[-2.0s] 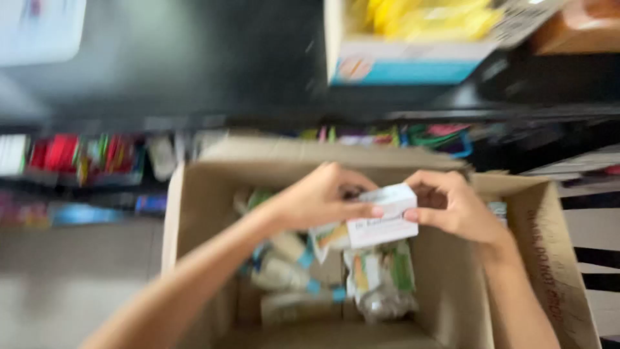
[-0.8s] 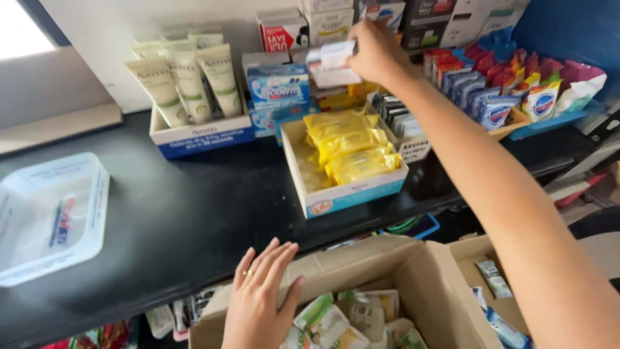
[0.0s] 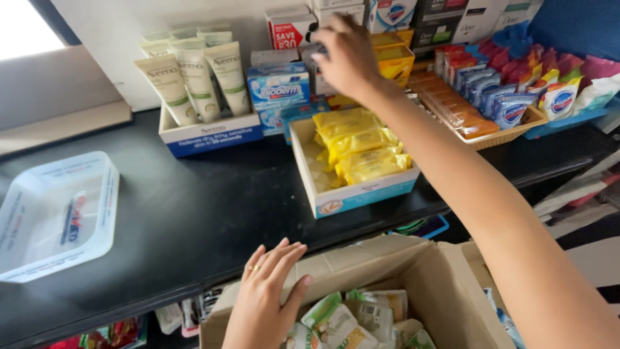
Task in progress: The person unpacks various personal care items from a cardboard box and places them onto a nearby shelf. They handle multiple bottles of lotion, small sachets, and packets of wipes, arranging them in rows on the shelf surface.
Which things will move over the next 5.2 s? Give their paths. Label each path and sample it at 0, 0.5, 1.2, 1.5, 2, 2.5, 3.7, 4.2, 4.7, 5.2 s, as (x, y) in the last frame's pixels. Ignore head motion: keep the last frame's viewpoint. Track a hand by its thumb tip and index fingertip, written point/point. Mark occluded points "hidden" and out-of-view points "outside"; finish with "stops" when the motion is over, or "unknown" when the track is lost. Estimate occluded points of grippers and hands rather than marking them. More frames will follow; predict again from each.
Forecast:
white Dr. Kaufmann soap box: (320, 68) (336, 67) hidden hidden hidden hidden hidden hidden hidden (311, 106)
white and green Cocoman pouch: (253, 341) (253, 341) (279, 340) (287, 339) (298, 339) outside (391, 314) (401, 307) (253, 123) (252, 131)
left hand: (307, 278)/(301, 245) (304, 277)/(302, 249) (306, 341)/(293, 336) (288, 333)/(288, 323) outside/(301, 305) (297, 348)/(290, 333) outside/(403, 332) (393, 334)/(392, 318) (230, 263)/(196, 255) (244, 260)/(222, 248)
right hand: (315, 58)/(314, 41) (301, 76)/(285, 63) (392, 317)/(380, 308) (409, 307)/(402, 294) (404, 324)/(399, 304) (401, 315)/(393, 294) (424, 306)/(418, 297) (432, 324)/(421, 270) (264, 114)/(268, 88) (258, 120)/(254, 103)

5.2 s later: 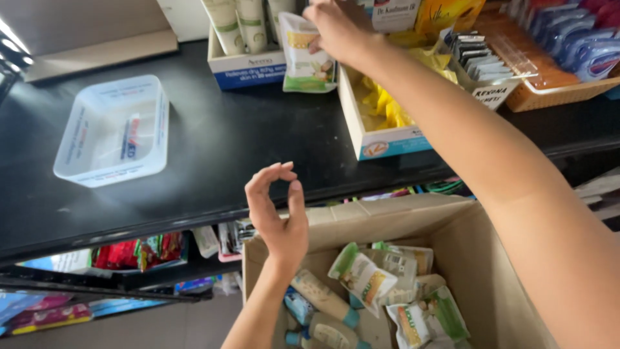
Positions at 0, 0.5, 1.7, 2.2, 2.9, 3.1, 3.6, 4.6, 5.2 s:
white and green Cocoman pouch: (308, 55) (307, 65) (301, 22) (301, 22) (301, 22) (301, 22) hidden hidden hidden
white and green Cocoman pouch: (363, 278) (363, 278) (363, 276) (314, 86) (294, 86) (295, 150) (301, 49) hidden (326, 97)
white and green Cocoman pouch: (409, 259) (409, 259) (409, 259) (409, 259) (409, 259) (409, 259) (409, 259) (409, 259) (392, 242)
left hand: (295, 183)/(277, 167) (288, 176)/(272, 165) (325, 172)/(320, 171) (310, 171)/(274, 136) (303, 173)/(243, 146) (294, 176)/(269, 157) (293, 171)/(241, 142) (301, 177)/(260, 151) (396, 259)/(386, 253)
right hand: (310, 48)/(308, 27) (296, 29)/(304, 36) (371, 284)/(356, 268) (326, 109)/(328, 51) (308, 86)/(293, 37) (295, 140)/(264, 89) (308, 38)/outside unknown

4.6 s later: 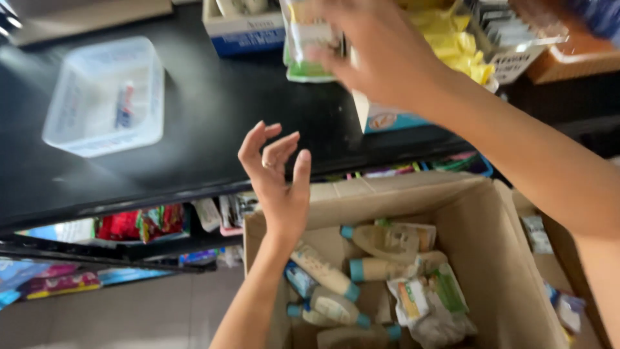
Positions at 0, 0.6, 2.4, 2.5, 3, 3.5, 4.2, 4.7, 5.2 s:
white and green Cocoman pouch: (415, 236) (396, 222) (327, 24) (327, 36) (325, 40) (334, 68) (335, 81) stops
white and green Cocoman pouch: (426, 296) (426, 296) (426, 296) (426, 296) (426, 296) (426, 296) (422, 301) (428, 300) (425, 233)
left hand: (304, 155)/(261, 126) (402, 240)/(391, 233) (319, 153)/(308, 129) (326, 157)/(318, 133) (329, 158)/(321, 132) (329, 158)/(326, 135) (398, 200)/(403, 193) (392, 195)/(393, 192) (368, 189)/(371, 183)

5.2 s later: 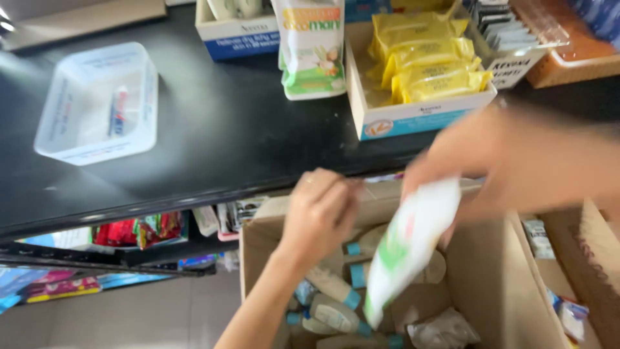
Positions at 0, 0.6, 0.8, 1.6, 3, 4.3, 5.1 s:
white and green Cocoman pouch: (412, 247) (300, 61) (299, 57) (290, 68) (280, 62) stops
cream Aveeno Baby tube with blue cap: (412, 270) (412, 270) (412, 270) (412, 270) (375, 268) (422, 173) (275, 138)
left hand: (355, 197)/(357, 192) (369, 220)/(369, 213) (370, 221)/(369, 214) (373, 221)/(371, 216) (378, 223)/(371, 215) (364, 257)/(382, 213) (327, 189)/(309, 163)
right hand: (444, 234)/(408, 194) (310, 64)/(295, 20) (309, 56)/(306, 14) (313, 62)/(297, 4) (387, 277)/(351, 255) (453, 164)/(439, 119) (372, 212)/(356, 173)

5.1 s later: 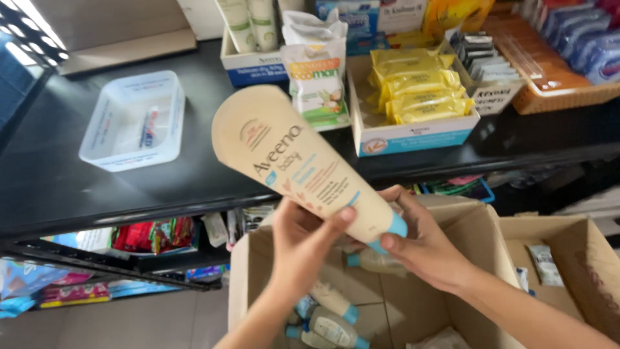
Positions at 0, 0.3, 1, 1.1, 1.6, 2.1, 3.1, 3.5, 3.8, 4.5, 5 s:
cream Aveeno Baby tube with blue cap: (305, 167) (165, 62) (220, 81) (222, 87) (207, 45) (217, 12) outside (229, 9) hidden hidden hidden
left hand: (348, 213)/(333, 190) (206, 86)/(194, 69) (230, 73)/(218, 62) (234, 79)/(218, 69) (231, 73)/(200, 55) (237, 57)/(211, 45) (248, 61)/(228, 42) (240, 52)/(207, 27) (368, 262)/(384, 266) (363, 312)/(370, 278) (318, 323)/(319, 309)
right hand: (386, 236)/(374, 202) (396, 242)/(387, 228) (398, 251)/(393, 241) (398, 250)/(393, 239) (407, 247)/(400, 229) (416, 238)/(411, 229) (425, 249)/(419, 241) (418, 251)/(415, 241) (419, 256)/(418, 249) (403, 262)/(391, 247) (401, 258)/(392, 240)

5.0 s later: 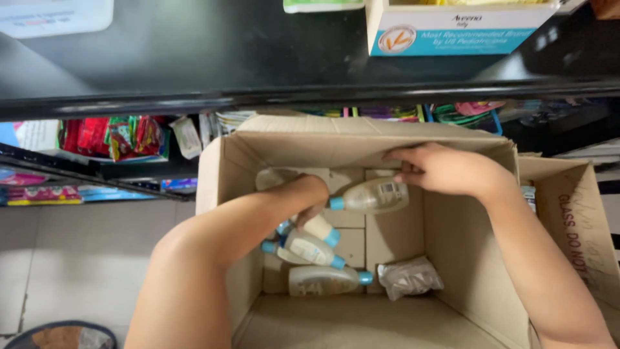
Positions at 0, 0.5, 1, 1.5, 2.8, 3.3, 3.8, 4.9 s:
cream Aveeno Baby tube with blue cap: (302, 211) (294, 202) outside outside outside outside outside hidden
left hand: (297, 233)/(299, 221) (292, 196)/(309, 190) outside outside outside outside outside (328, 283)/(330, 269)
right hand: (396, 178)/(388, 157) (400, 184)/(390, 165) (404, 192)/(386, 170) (406, 191)/(391, 172) (411, 191)/(398, 178) unknown

